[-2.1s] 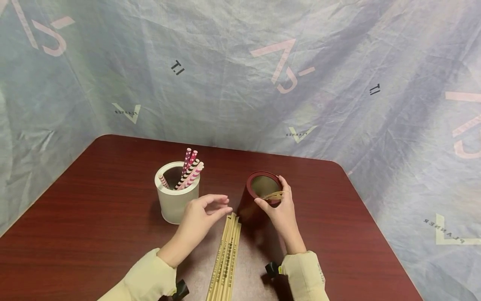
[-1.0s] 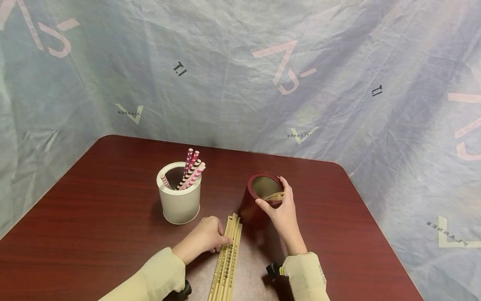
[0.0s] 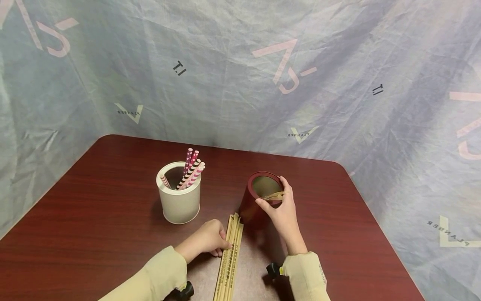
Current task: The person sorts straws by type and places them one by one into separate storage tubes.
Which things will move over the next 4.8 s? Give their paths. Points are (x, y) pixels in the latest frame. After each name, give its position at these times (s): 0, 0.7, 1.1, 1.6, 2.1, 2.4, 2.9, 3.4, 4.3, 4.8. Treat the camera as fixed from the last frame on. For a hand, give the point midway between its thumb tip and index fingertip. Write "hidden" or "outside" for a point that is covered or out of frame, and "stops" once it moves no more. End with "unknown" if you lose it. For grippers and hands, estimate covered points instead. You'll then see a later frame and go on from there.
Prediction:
brown paper-wrapped straw: (223, 257) (221, 251) (220, 246) (221, 232) (227, 208) (229, 197) (237, 195) (251, 195) (257, 188) (257, 190)
left hand: (229, 247) (228, 237) (227, 231) (229, 216) (232, 201) (234, 196) (243, 191) (258, 195) (262, 187) (258, 186)

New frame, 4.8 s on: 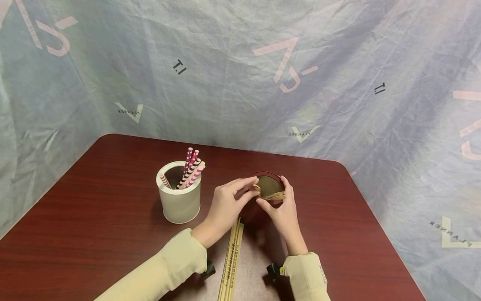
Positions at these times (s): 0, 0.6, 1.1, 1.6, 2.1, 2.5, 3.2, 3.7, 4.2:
left hand: (259, 186) (243, 198) (237, 215) (233, 226) (235, 236) (235, 239) (230, 239) stops

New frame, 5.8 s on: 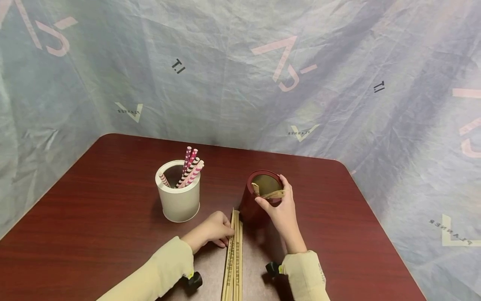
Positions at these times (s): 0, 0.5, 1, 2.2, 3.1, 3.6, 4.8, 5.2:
brown paper-wrapped straw: (230, 254) (226, 249) (227, 230) (236, 168) (252, 181) (254, 181) (262, 188) (262, 188)
left hand: (232, 235) (232, 227) (235, 210) (238, 168) (256, 176) (258, 181) (240, 212) (240, 231)

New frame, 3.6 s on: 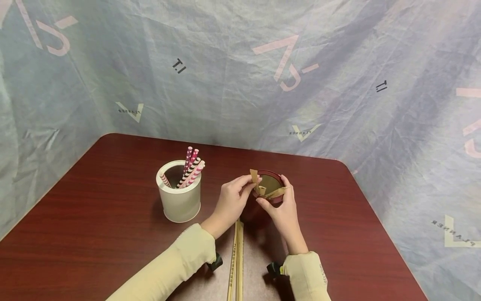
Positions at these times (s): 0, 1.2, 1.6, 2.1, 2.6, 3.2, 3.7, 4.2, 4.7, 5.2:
brown paper-wrapped straw: (256, 181) (263, 188) stops
brown paper-wrapped straw: (238, 257) (238, 257) (238, 257) (239, 257) (240, 256) (236, 251) (235, 249) (236, 238) (234, 193) (223, 156)
left hand: (259, 181) (241, 212) (241, 232) (242, 242) (238, 239) (239, 232) (241, 231) (243, 217) (240, 182) (223, 148)

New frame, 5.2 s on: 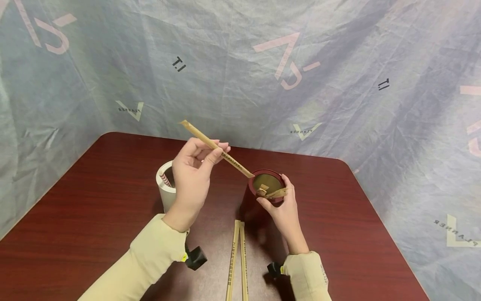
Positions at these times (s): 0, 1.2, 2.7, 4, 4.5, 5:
brown paper-wrapped straw: (223, 155) (255, 175) (257, 184) stops
left hand: (223, 147) (261, 173) (240, 201) (235, 252) (237, 255) (232, 252)

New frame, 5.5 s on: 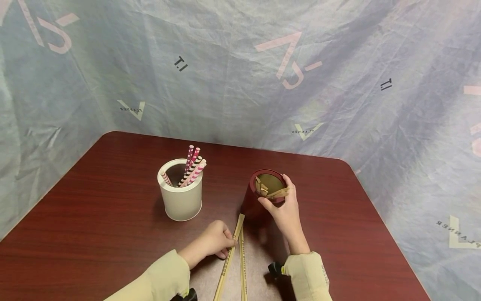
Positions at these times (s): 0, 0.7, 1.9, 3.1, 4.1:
brown paper-wrapped straw: (228, 258) (230, 249) (231, 220) (234, 170) (258, 177)
left hand: (236, 246) (235, 236) (237, 210) (235, 167) (260, 177)

